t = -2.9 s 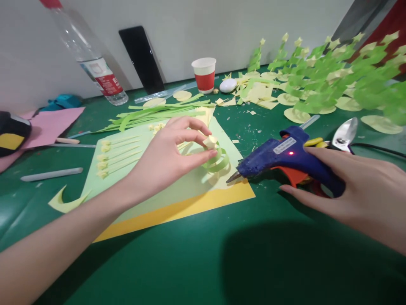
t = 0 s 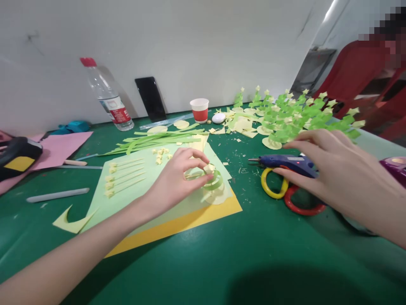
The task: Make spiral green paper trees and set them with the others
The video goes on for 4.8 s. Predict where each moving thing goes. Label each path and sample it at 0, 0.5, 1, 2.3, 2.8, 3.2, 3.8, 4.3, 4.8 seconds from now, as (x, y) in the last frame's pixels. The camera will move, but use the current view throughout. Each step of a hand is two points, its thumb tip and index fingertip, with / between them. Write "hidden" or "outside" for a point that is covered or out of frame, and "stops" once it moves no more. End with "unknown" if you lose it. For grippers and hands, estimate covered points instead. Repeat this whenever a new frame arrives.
blue hot glue gun: (292, 164) (301, 174) stops
green spiral paper tree with star: (214, 182) (211, 183) (209, 183) (200, 193) stops
left hand: (215, 175)/(209, 183) (215, 177)/(212, 183) (216, 180)/(213, 168) (191, 231)/(202, 215) (190, 230)/(202, 214) (191, 230)/(202, 214) (190, 228)/(202, 213) (189, 227)/(202, 213) (185, 221)/(195, 214)
right hand: (276, 170)/(281, 156) (213, 175)/(210, 176) (211, 179)/(211, 183) (207, 185)/(212, 189) (210, 189)/(208, 194) (209, 189)/(209, 196) (209, 190)/(210, 196) (210, 191)/(209, 195) (212, 190)/(211, 198)

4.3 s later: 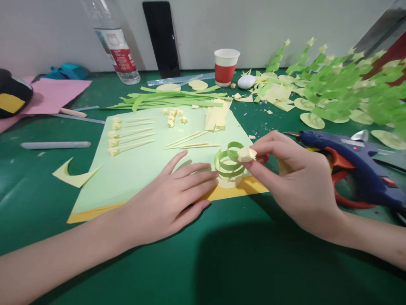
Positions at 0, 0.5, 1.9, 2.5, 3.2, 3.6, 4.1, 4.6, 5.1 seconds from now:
green spiral paper tree with star: (231, 163) (231, 164) (236, 161) (236, 161) (236, 162) stops
left hand: (208, 199)/(221, 186) (203, 191)/(213, 186) (195, 170)/(211, 163) (200, 167)/(206, 166) (215, 198)/(224, 197) (217, 198)/(220, 199) (213, 190)/(215, 191) (210, 190)/(214, 191) (202, 171)/(212, 167)

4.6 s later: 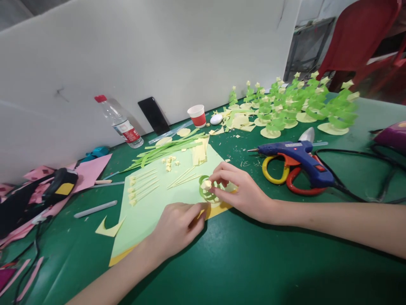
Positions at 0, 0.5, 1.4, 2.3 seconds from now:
left hand: (201, 213)/(207, 213) (190, 201)/(195, 196) (193, 192)/(209, 184) (204, 204)/(199, 221)

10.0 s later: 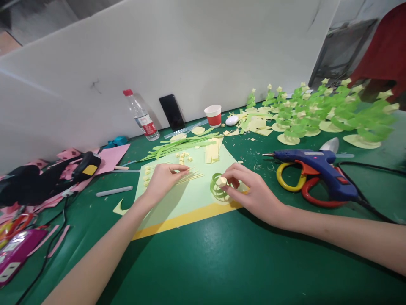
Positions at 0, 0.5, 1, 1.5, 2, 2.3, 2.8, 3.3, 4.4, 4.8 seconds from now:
left hand: (188, 172)/(190, 171) (192, 180)/(191, 184) (185, 170)/(185, 174) (189, 174)/(189, 177) (191, 174)/(191, 175) (191, 174)/(191, 175) (193, 175)/(191, 173) (191, 184)/(189, 170) (170, 179)/(170, 181) (169, 178)/(171, 179)

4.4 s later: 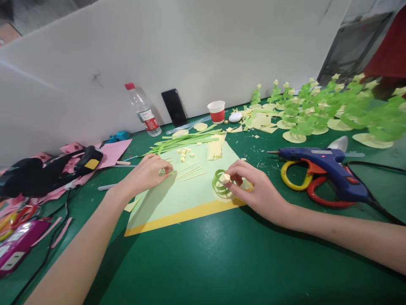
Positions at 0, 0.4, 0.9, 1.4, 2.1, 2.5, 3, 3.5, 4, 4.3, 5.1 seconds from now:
left hand: (172, 174)/(171, 177) (170, 173)/(172, 175) (172, 173)/(174, 178) (174, 181)/(172, 187) (182, 180)/(181, 183) (181, 180)/(180, 185) (177, 176)/(177, 179) (182, 179)/(181, 183) (185, 176)/(184, 180) (185, 177)/(184, 181) (184, 171)/(181, 176)

